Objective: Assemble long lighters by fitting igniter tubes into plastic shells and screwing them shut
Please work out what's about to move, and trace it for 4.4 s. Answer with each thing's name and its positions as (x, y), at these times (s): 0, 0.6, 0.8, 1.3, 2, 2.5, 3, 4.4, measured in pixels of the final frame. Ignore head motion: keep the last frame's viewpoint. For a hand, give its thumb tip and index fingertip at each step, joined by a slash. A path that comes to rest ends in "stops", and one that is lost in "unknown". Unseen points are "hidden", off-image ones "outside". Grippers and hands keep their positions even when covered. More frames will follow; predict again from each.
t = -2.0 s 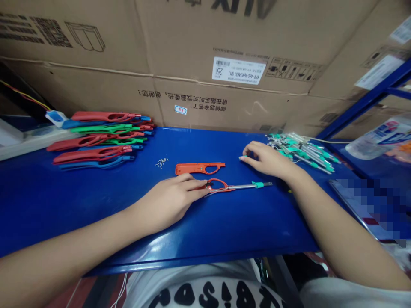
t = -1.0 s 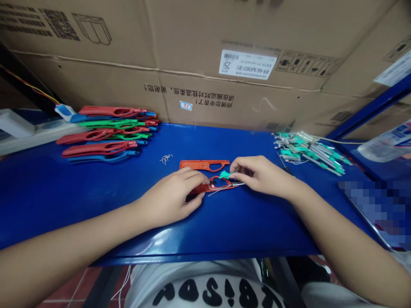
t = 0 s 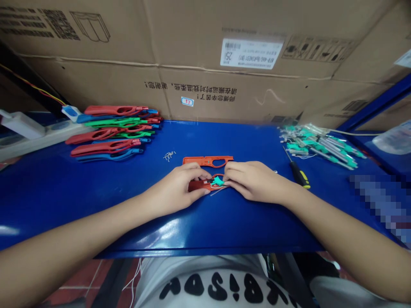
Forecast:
left hand: (207, 189)/(212, 181) (207, 189)/(212, 183) (208, 189)/(214, 179) (209, 192)/(220, 183) (208, 189)/(215, 185) (205, 191)/(216, 186) (209, 188)/(215, 187) (198, 196)/(215, 185)

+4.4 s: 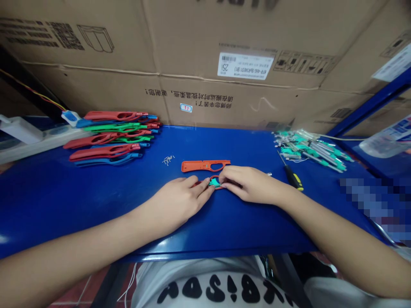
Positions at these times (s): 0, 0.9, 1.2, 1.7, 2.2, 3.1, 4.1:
metal igniter tube with green collar: hidden (255, 179) (255, 180) (267, 178) (266, 178) (271, 178) (270, 178)
small silver and white igniter: hidden hidden (286, 149) (211, 189) (201, 172) (201, 179) (203, 184)
left hand: (197, 199)/(213, 188) (201, 191)/(217, 187) (204, 190)/(215, 186) (215, 196)/(220, 178) (209, 179)/(209, 179) (210, 183)/(210, 181) (213, 189)/(216, 185)
right hand: (223, 185)/(223, 187) (294, 154)/(287, 153) (287, 152)/(285, 153) (218, 191)/(216, 185) (222, 193)/(218, 194) (218, 184)/(220, 186) (218, 183)/(218, 185)

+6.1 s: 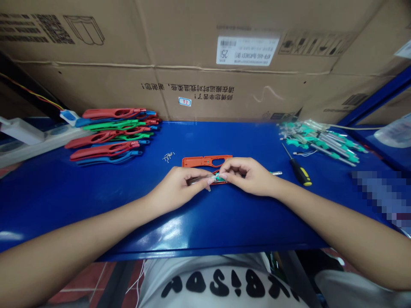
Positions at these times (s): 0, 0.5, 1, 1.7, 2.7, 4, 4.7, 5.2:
metal igniter tube with green collar: (276, 173) (273, 173) (273, 173) (277, 173) (274, 172) (274, 171) (268, 169) (273, 168)
left hand: (215, 181)/(217, 184) (215, 181)/(217, 187) (216, 183)/(218, 185) (216, 183)/(218, 181) (211, 180)/(212, 171) (203, 183)/(207, 180) (202, 183)/(203, 183) (200, 183)/(202, 181)
right hand: (221, 177)/(221, 179) (219, 177)/(221, 180) (220, 178)/(222, 180) (219, 177)/(221, 179) (220, 171)/(220, 174) (223, 173)/(216, 173) (225, 186)/(210, 184) (226, 184)/(212, 183)

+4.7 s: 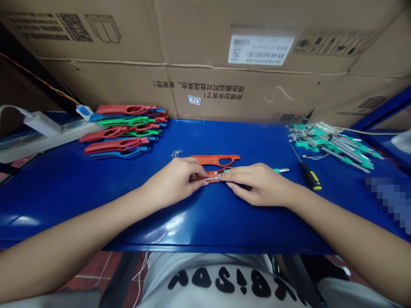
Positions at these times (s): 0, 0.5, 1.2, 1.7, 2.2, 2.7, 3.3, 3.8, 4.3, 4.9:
red lighter shell base half: (212, 178) (212, 178) (213, 177) (216, 177) (217, 178) (221, 177) stops
red lighter shell cover half: (214, 159) (214, 159) (214, 159) (219, 158) stops
metal igniter tube with green collar: (278, 170) (283, 170) (285, 169) (251, 177) (256, 178) hidden hidden hidden hidden hidden
left hand: (209, 181)/(210, 181) (208, 181)/(209, 179) (209, 179)/(210, 178) (208, 180)/(209, 178) (214, 185)/(221, 177) (216, 191)/(232, 181) (217, 191)/(231, 179) (216, 192)/(231, 180) (215, 188)/(231, 181) (215, 186)/(231, 182)
right hand: (232, 185)/(217, 182) (233, 184)/(219, 182) (235, 180)/(219, 177) (242, 164)/(238, 164) (240, 181)/(237, 180) stops

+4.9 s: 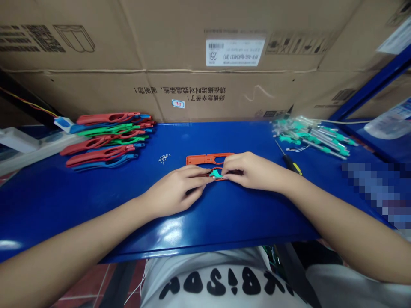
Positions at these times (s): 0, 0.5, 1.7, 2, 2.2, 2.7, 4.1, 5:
red lighter shell base half: (209, 175) (209, 177) (202, 177) (203, 180) (205, 180) (205, 180) (207, 177) (201, 187)
red lighter shell cover half: (210, 159) (210, 159) (204, 161) (206, 169) (207, 172) (206, 175) (207, 173) (200, 183)
metal igniter tube with green collar: hidden hidden (242, 174) hidden hidden hidden hidden (271, 160)
green plastic trigger: (216, 174) (216, 174) (214, 175) (215, 174) (217, 173) (219, 172) hidden (211, 181)
left hand: (203, 187)/(218, 181) (208, 189)/(219, 180) (193, 170)/(201, 155) (198, 179)/(202, 165) (199, 182)/(200, 172) (197, 184)/(200, 177) (201, 180)/(199, 179) (202, 170)/(193, 193)
right hand: (226, 176)/(224, 182) (225, 176)/(224, 182) (224, 157)/(224, 157) (220, 174)/(214, 161) (219, 180)/(213, 166) (218, 182)/(213, 170) (220, 180)/(224, 176) (218, 192)/(210, 175)

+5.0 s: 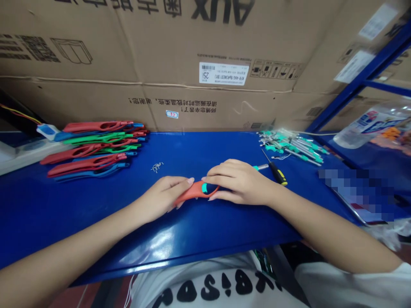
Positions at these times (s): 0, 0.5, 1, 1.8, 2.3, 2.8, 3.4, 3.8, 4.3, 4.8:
red lighter shell base half: (195, 195) (197, 188) (187, 171) (193, 179) (188, 188) (197, 192) (197, 192) (206, 203) (205, 203) (209, 198)
red lighter shell cover half: (194, 191) (197, 184) (187, 168) (193, 176) (188, 184) (197, 188) (197, 188) (205, 198) (205, 198) (209, 193)
metal igniter tube with green collar: (258, 168) (254, 165) (224, 160) (224, 172) (244, 171) (229, 183) (245, 181) (249, 182) (255, 178) (240, 182)
green plastic trigger: (205, 188) hidden hidden hidden (199, 184) (208, 187) (211, 188) (220, 195) (220, 195) (223, 191)
black and yellow screwdriver: (275, 171) (275, 171) (275, 171) (275, 171) (275, 171) (275, 171) (275, 171) (237, 138) (185, 164) (206, 151)
small screw: hidden hidden hidden hidden hidden hidden hidden hidden (156, 165) (178, 172)
left hand: (196, 178)/(187, 201) (197, 194)/(196, 194) (183, 176)/(181, 174) (188, 185)/(189, 179) (191, 192)/(183, 198) (198, 193)/(201, 186) (180, 197)/(187, 191) (191, 213)/(197, 202) (196, 213)/(195, 203) (200, 208)/(202, 193)
right hand: (211, 199)/(203, 183) (209, 184)/(209, 183) (237, 157)/(235, 157) (222, 175)/(219, 172) (219, 181)/(217, 180) (223, 188)/(228, 188) (264, 172)/(286, 174) (240, 148)/(244, 149) (192, 163)/(197, 167) (218, 135)/(215, 139)

